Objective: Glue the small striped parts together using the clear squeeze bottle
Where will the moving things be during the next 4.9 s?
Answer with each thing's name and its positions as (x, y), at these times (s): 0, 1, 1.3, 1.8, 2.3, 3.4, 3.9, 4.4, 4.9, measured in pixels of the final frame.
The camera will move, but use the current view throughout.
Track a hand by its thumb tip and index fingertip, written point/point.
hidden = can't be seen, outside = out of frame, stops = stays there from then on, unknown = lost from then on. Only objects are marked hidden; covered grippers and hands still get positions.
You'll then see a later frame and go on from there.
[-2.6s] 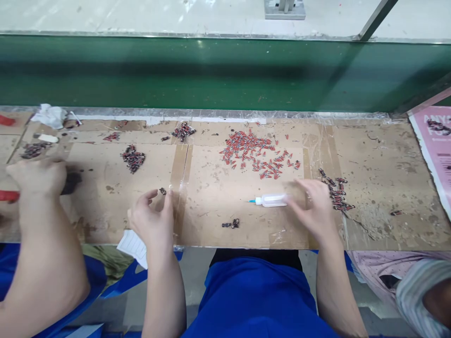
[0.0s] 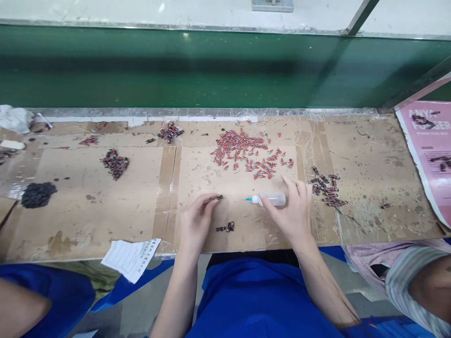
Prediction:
clear squeeze bottle with blue tip: (271, 199) (273, 198) (273, 198) (273, 198) (273, 198) (273, 195) (277, 193) (256, 200) (255, 200)
small dark striped part: (219, 197) (218, 193) (220, 195) (224, 198) (231, 204) hidden hidden hidden hidden
left hand: (216, 199)/(218, 198) (220, 197)/(217, 192) (223, 199)/(219, 192) (227, 202)/(223, 196) (234, 206)/(228, 202) (230, 220)/(235, 223) (227, 202)/(229, 199) (223, 203)/(224, 199) (223, 203)/(224, 200)
right hand: (262, 194)/(275, 176) (222, 183)/(221, 189) (222, 187)/(223, 194) (227, 194)/(225, 200) (229, 200)/(228, 202) (265, 201)/(269, 190) (272, 191)/(270, 190) (249, 197)/(248, 201) (249, 196)/(247, 202)

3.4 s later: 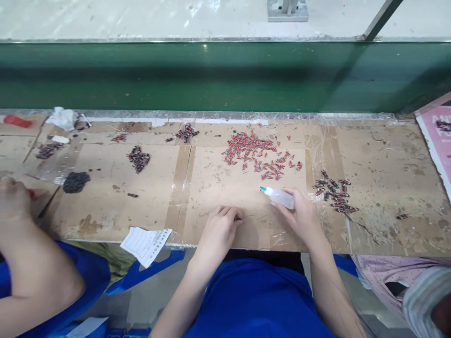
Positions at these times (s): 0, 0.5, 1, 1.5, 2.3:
clear squeeze bottle with blue tip: (280, 197) (285, 195) (263, 200) stops
left hand: (237, 218)/(241, 221) (235, 200)/(236, 198) (231, 201)/(232, 197) stops
right hand: (272, 201)/(276, 192) (279, 192)/(277, 192) (256, 197)/(255, 201) stops

